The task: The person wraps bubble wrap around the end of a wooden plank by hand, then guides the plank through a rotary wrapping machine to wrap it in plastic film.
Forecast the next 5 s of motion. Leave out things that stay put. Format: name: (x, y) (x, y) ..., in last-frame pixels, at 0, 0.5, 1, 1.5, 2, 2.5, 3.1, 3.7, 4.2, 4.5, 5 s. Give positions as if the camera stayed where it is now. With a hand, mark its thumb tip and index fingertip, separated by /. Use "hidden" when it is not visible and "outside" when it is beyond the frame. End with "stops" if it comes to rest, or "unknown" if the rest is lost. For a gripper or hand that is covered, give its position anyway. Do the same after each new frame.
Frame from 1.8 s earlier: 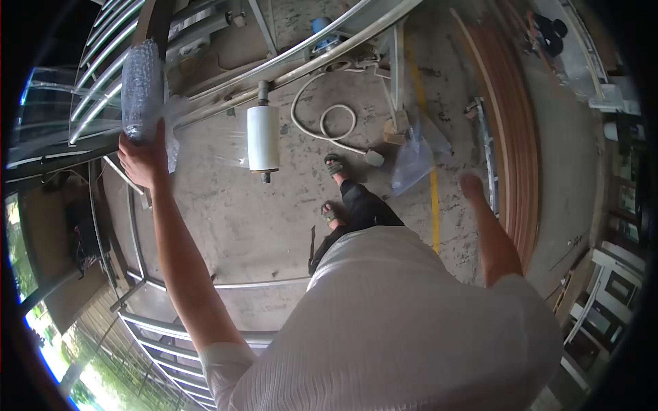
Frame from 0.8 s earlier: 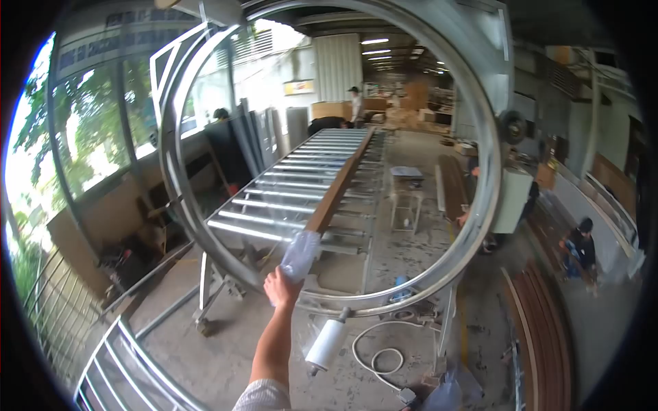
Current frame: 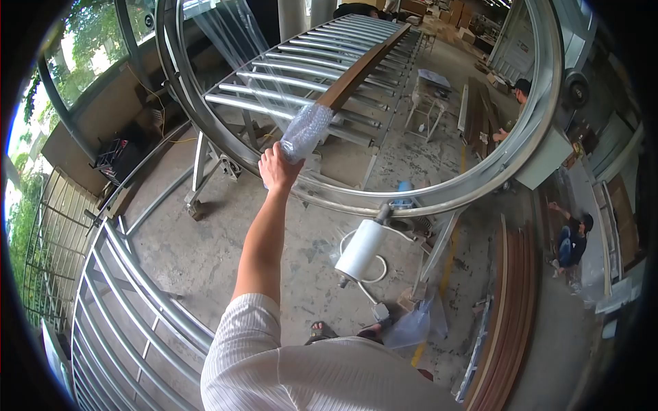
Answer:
long wooden plank bundle with bubble-wrapped end: (335, 97) (339, 95) (339, 97) (339, 96) (338, 98) (325, 103) (329, 106) (323, 114) (296, 125) (294, 129) (304, 123)
left hand: (302, 161)/(280, 145) (303, 159)/(279, 150) (308, 159)/(282, 150) (310, 159)/(281, 147) (294, 171)/(272, 151) (281, 179)/(265, 165) (281, 187)/(266, 177) (272, 201)/(249, 185) (245, 210)/(226, 191) (245, 212)/(228, 191) (259, 215)/(243, 196)
right hand: (414, 371)/(408, 371) (411, 377)/(411, 378) (413, 380)/(411, 379) (412, 380)/(411, 379) (415, 352)/(418, 349) (395, 335)/(397, 328) (406, 339)/(408, 335) (400, 338)/(402, 333) (389, 345)/(391, 341) (316, 297)/(322, 275) (259, 196)/(259, 198)

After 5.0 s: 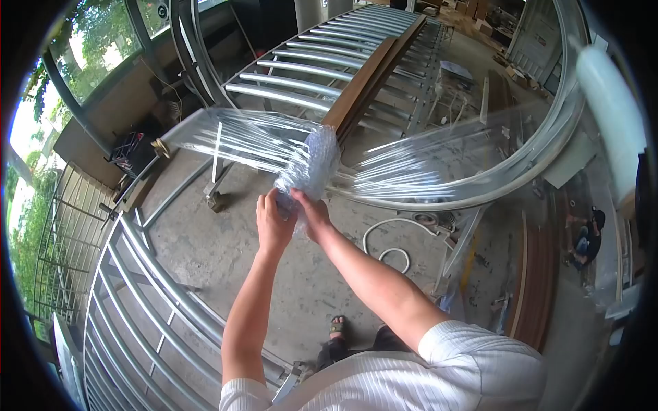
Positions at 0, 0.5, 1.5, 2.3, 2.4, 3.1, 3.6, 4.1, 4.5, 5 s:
long wooden plank bundle with bubble-wrapped end: (343, 113) (346, 113) (361, 121) (375, 132) (377, 133) (373, 136) (368, 130) (370, 127) (375, 128) (367, 143)
left hand: (294, 212)/(276, 191) (295, 217)/(278, 195) (296, 222)/(282, 198) (292, 219)/(284, 199) (292, 220)/(283, 199) (302, 223)/(289, 200) (302, 223)/(290, 197) (309, 224)/(295, 196) (332, 216)/(294, 188) (331, 213)/(299, 190)
right hand: (294, 191)/(292, 192) (297, 195)/(295, 197) (299, 200)/(303, 204) (565, 359)/(580, 350) unknown

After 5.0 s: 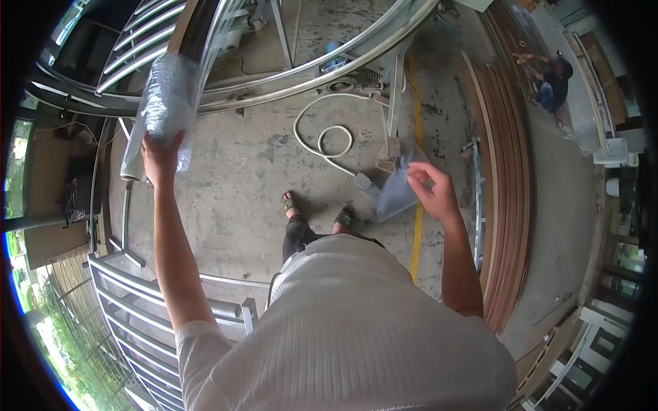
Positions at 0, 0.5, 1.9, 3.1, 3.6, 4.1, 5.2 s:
long wooden plank bundle with bubble-wrapped end: (184, 51) (167, 35) (136, 44) (205, 14) (200, 8) (198, 13) (201, 8)
left hand: (183, 132)/(149, 132) (178, 135)/(143, 133) (121, 84)/(126, 84) outside outside outside outside
right hand: (412, 179)/(412, 168) (285, 183)/(278, 163) (148, 133)/(158, 115) (127, 54)/(156, 29) outside outside outside

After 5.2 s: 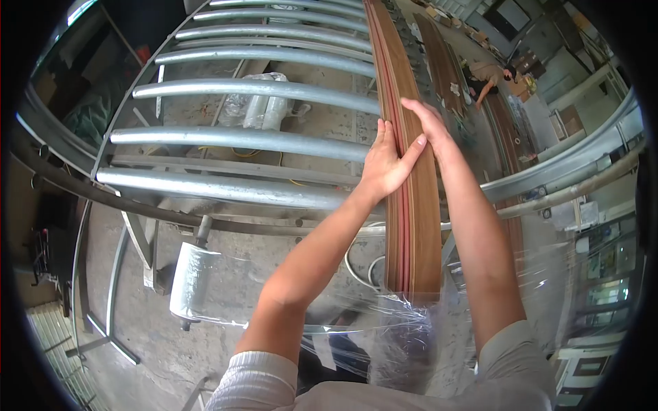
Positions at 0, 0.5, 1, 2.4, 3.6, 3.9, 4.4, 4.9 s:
long wooden plank bundle with bubble-wrapped end: (410, 180) (422, 209) (482, 230) (515, 298) (518, 236) (496, 223) (497, 226) (513, 227)
left hand: (422, 140)/(382, 122) (425, 149)/(392, 133) (454, 276)/(446, 248) (475, 364)/(474, 366) (436, 392)/(438, 397) (427, 387)/(412, 399) (433, 385)/(410, 402) (441, 390)/(435, 405)
right hand: (407, 97)/(402, 102) (435, 89)/(447, 96) unknown

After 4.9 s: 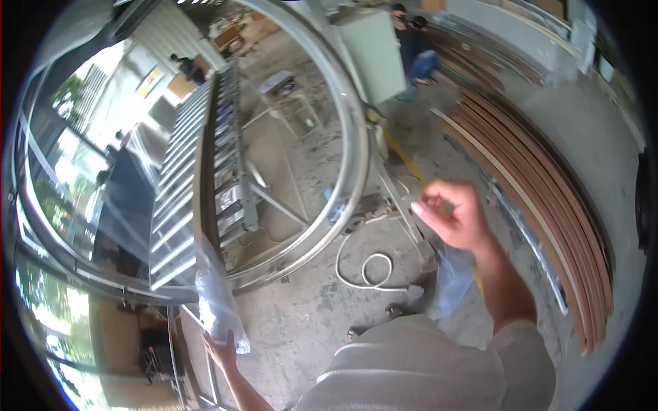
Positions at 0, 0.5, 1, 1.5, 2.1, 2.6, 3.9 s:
left hand: (229, 333)/(201, 329) (238, 331)/(206, 316) (240, 326)/(200, 315) stops
right hand: (414, 212)/(420, 213) (381, 306)/(379, 294) (390, 291)/(392, 280) (379, 298)/(376, 286) (385, 300)/(384, 287) stops

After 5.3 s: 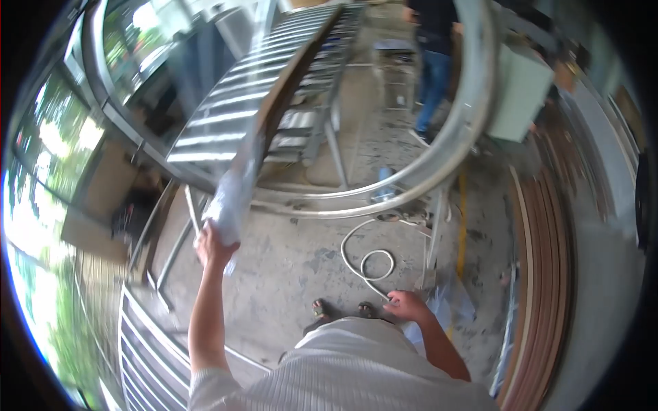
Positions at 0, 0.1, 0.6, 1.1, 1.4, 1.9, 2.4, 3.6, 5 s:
long wooden plank bundle with bubble-wrapped end: (261, 128) (251, 144) (236, 157) (240, 152) (242, 148) (258, 144) (258, 143) (273, 126) (267, 133)
right hand: (384, 309)/(389, 297) (382, 309)/(386, 297) (374, 304)/(378, 291) (370, 315)/(373, 302) (371, 312)/(374, 299) (372, 316)/(375, 305) (372, 314)/(375, 306) (375, 313)/(380, 303) (373, 310)/(378, 301)

